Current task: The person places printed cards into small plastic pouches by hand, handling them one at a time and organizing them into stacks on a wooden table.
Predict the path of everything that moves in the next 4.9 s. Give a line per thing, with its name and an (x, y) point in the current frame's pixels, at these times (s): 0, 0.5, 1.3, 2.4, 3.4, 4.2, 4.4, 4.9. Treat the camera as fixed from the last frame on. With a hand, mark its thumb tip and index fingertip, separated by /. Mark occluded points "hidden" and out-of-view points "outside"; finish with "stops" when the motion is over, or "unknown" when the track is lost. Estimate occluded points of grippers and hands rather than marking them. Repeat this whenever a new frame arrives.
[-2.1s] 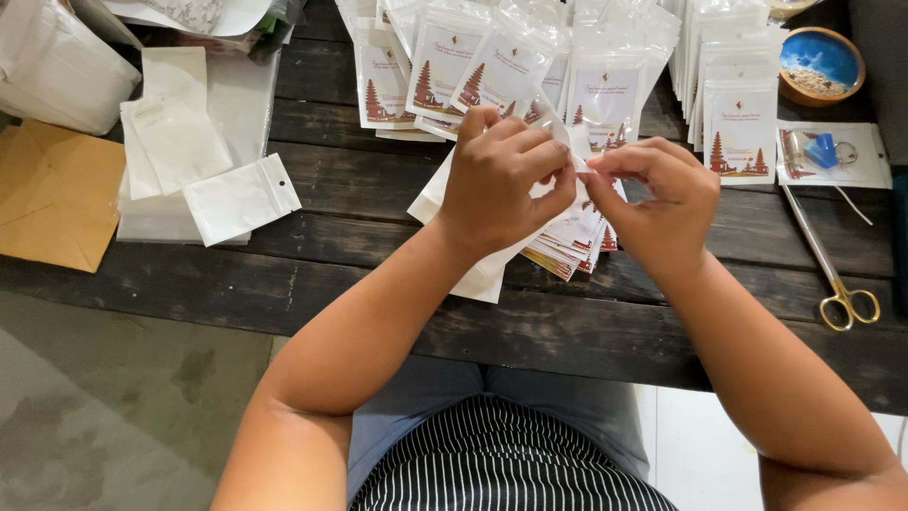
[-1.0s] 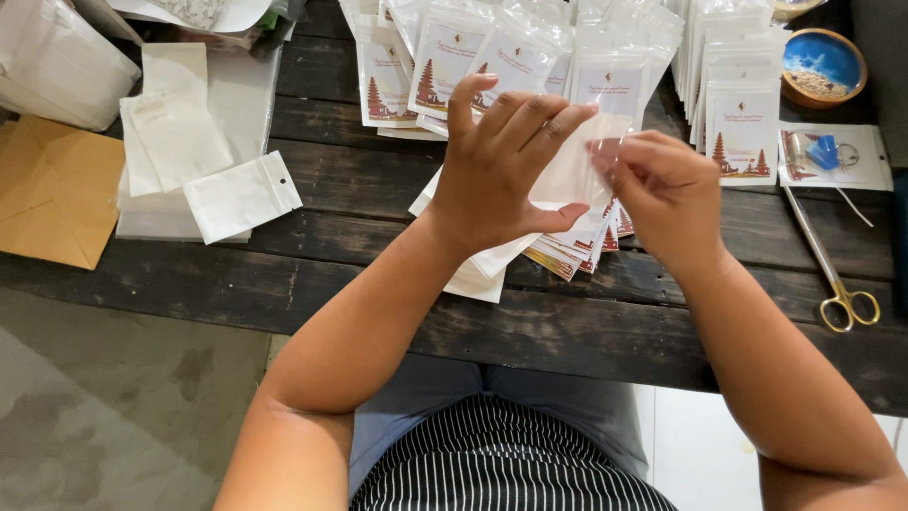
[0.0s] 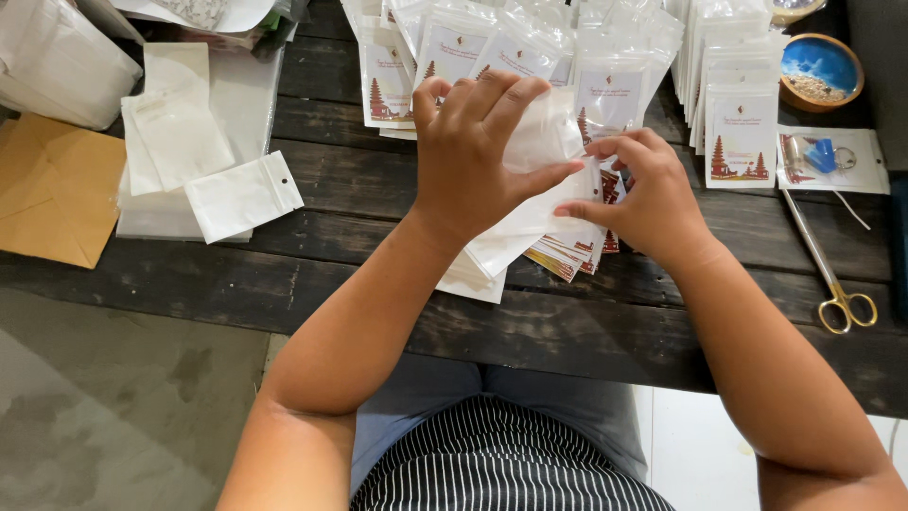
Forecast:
small white zip pouch: (533, 131) (527, 124) (530, 124) (555, 178) (528, 119) (537, 146) stops
small white zip pouch: (536, 207) (536, 207) (532, 214) (531, 270) stops
card with red temple print: hidden hidden (598, 187) (618, 136) (649, 93) (590, 148) stops
left hand: (586, 163)/(544, 87) (583, 153)/(534, 80) (582, 149)/(533, 78) (589, 228)/(580, 147) (574, 156)/(534, 75) (579, 196)/(555, 103) stops
right hand: (560, 213)/(588, 157) (606, 171)/(609, 167) (573, 186)/(578, 172) (642, 118)/(651, 114) (608, 139)/(685, 77) (593, 165)/(596, 132) (587, 168)/(591, 134) (582, 183)/(610, 108)

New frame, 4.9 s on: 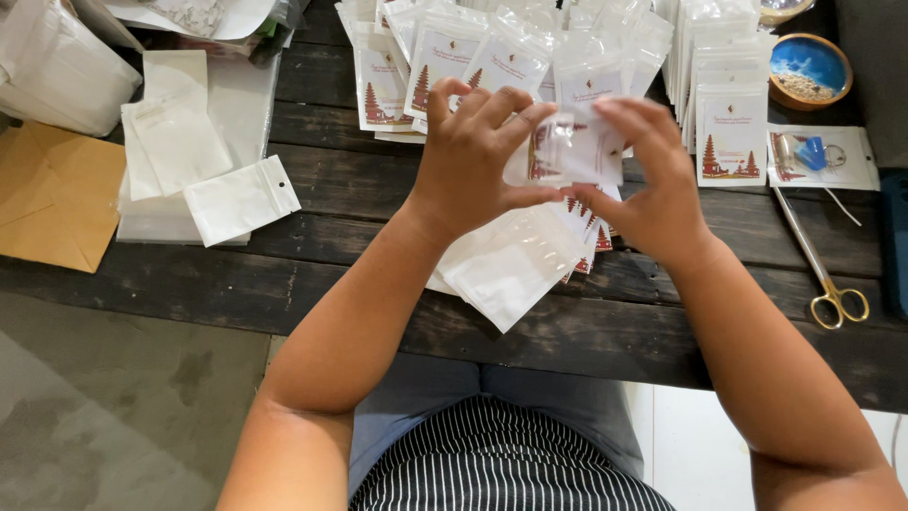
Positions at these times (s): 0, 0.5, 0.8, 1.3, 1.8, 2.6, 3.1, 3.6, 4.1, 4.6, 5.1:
small white zip pouch: (528, 150) (537, 152) (539, 153) (559, 180) (575, 202) (545, 111) (615, 67) (637, 106) stops
small white zip pouch: (511, 264) (511, 264) (511, 264) (511, 264) (511, 264) (511, 264) (511, 264) (519, 263) (549, 175) (598, 94) (511, 143)
card with red temple print: (575, 149) (551, 152) (551, 153) (563, 180) (575, 204) (536, 127) (605, 77) (630, 115) stops
left hand: (571, 199)/(547, 110) (579, 205)/(555, 104) (580, 205)/(558, 104) (588, 232)/(587, 135) (587, 248)/(606, 162) (578, 156)/(510, 56) (538, 133)/(481, 56) (491, 109)/(432, 48) (531, 130)/(536, 121) (557, 220)/(543, 201) (552, 149)/(525, 190)
right hand: (574, 183)/(599, 109) (595, 152)/(599, 128) (596, 156)/(599, 131) (573, 179)/(589, 145) (570, 193)/(569, 163) (549, 203)/(554, 200) (613, 129)/(615, 110) (546, 238)/(569, 216) (590, 160)/(594, 181) (655, 103)/(652, 143) (609, 134)/(600, 130)

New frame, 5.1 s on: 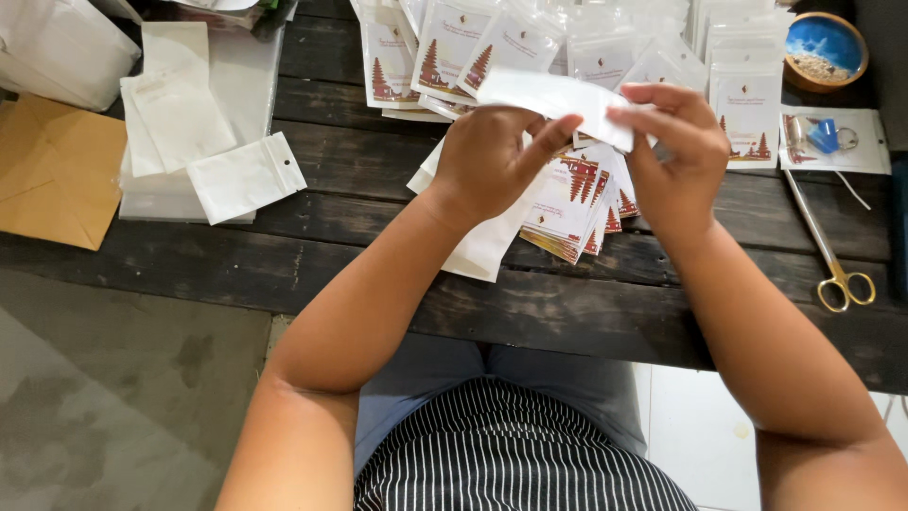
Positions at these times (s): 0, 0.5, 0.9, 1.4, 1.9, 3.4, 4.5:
small white zip pouch: (556, 105) (554, 82) (573, 86) (581, 88) (565, 112) (538, 84) (568, 155)
card with red temple print: (562, 196) (562, 196) (562, 196) (562, 196) (562, 196) (573, 194) (627, 129)
left hand: (571, 128)/(539, 172) (544, 93)/(543, 163) (565, 100)/(508, 59) (585, 144)/(562, 159) (581, 155)/(561, 177) (570, 110)/(539, 35) (590, 194)/(587, 129)
right hand: (625, 115)/(617, 110) (610, 132)/(601, 128) (612, 128)/(627, 125) (585, 155)/(596, 152) (596, 142)/(617, 152) (575, 214)/(584, 155) (599, 142)/(646, 104)

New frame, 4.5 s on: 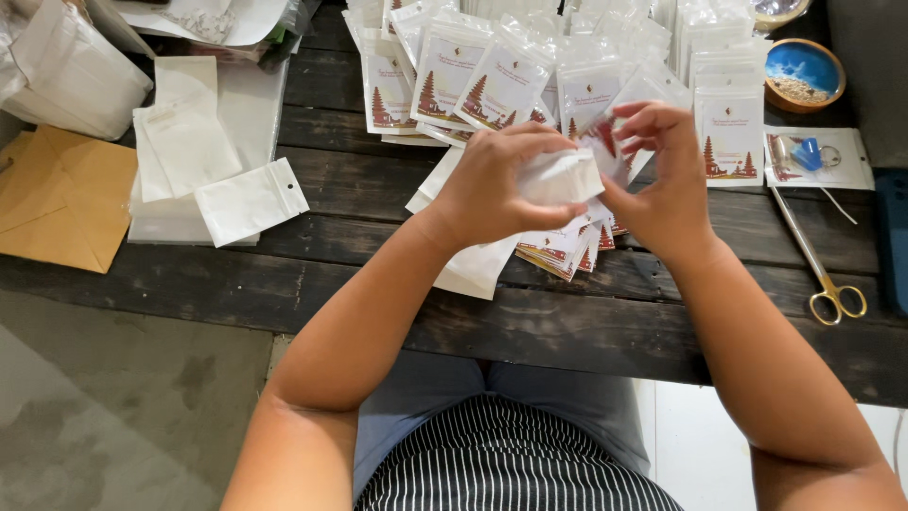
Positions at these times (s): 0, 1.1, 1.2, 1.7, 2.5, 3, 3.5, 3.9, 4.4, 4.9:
small white zip pouch: (553, 177) (523, 173) (515, 187) (495, 193) (505, 208) (541, 77) (519, 90) (529, 107) (543, 142) (570, 121)
card with red temple print: (607, 153) (622, 117) (618, 128) (587, 165) (564, 194) (595, 130) (567, 141) (572, 143) (584, 165) (590, 134)
left hand: (580, 213)/(576, 151) (550, 150)/(556, 172) (547, 139)/(571, 174) (536, 130)/(578, 192) (539, 127)/(567, 225) (542, 186)/(548, 96) (567, 179)/(574, 73) (570, 197)/(592, 96) (580, 230)/(607, 126) (542, 114)/(543, 124)
right hand: (588, 163)/(630, 126) (632, 138)/(667, 96) (627, 151)/(651, 114) (597, 180)/(604, 148) (574, 216)/(577, 153) (606, 155)/(610, 120) (573, 193)/(595, 139) (570, 198)/(603, 126) (590, 178)/(585, 154) (616, 142)/(610, 132)

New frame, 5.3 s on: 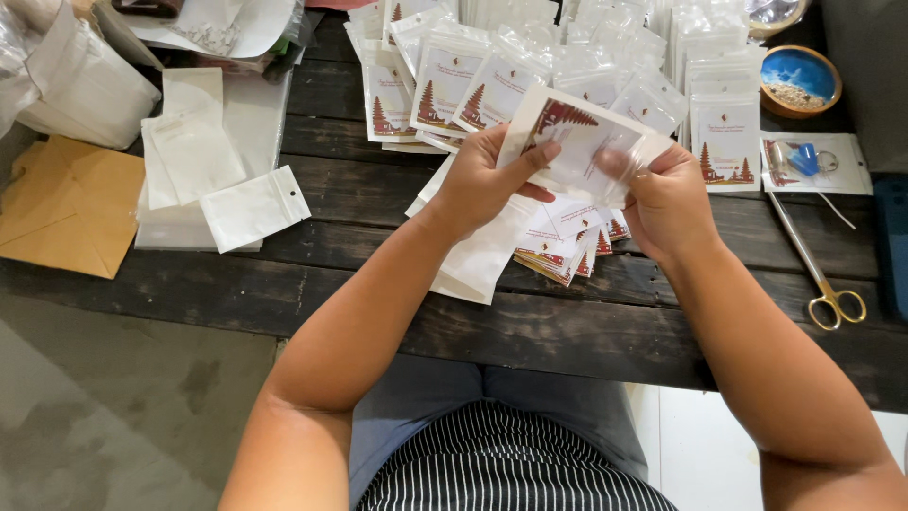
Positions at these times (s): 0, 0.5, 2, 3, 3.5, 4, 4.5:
small white zip pouch: (582, 146) (583, 158) (581, 98) stops
small white zip pouch: (482, 244) (482, 244) (467, 240) (541, 147) (596, 118) (547, 152) (558, 168)
card with red temple print: (579, 145) (569, 155) (580, 108) stops
left hand: (554, 147)/(556, 149) (566, 160)/(573, 156) (468, 91)/(468, 82) (541, 189)/(544, 95) (583, 191)/(555, 175) (561, 176)/(540, 193) (589, 207)/(580, 100)
right hand: (589, 148)/(597, 123) (581, 157)/(602, 145) (505, 219)/(523, 189) (595, 158)/(586, 151) (564, 172)/(578, 173) (567, 170)/(585, 180) (600, 179)/(621, 172)

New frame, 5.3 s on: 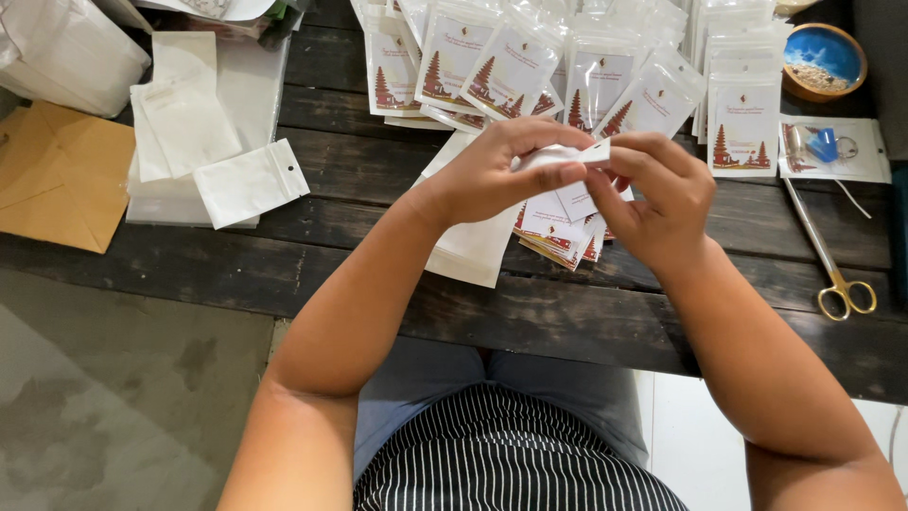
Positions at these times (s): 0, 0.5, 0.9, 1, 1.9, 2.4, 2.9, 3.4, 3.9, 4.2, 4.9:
small white zip pouch: (565, 159) (579, 159) (555, 121) (558, 122) (532, 104) (556, 147) (558, 150) (562, 149) (555, 162) (539, 186) (514, 161)
card with red temple print: (576, 199) (576, 199) (576, 199) (576, 199) (582, 172) (612, 125) (599, 141) (608, 142) (613, 139) (595, 152) (613, 131)
left hand: (580, 173)/(599, 146) (576, 162)/(609, 147) (571, 147)/(562, 77) (573, 143)/(564, 63) (567, 136)/(541, 56) (587, 184)/(580, 109) (585, 191)/(578, 123) (591, 190)/(590, 134) (574, 208)/(580, 136) (557, 234)/(565, 157) (540, 201)/(541, 118)
right hand: (588, 164)/(593, 161) (580, 176)/(592, 172) (588, 160)/(582, 122) (591, 159)/(586, 113) (575, 188)/(607, 161) (611, 127)/(608, 116) (579, 185)/(607, 151) (586, 184)/(623, 148) (597, 180)/(613, 148) (575, 196)/(590, 156) (604, 180)/(651, 108)

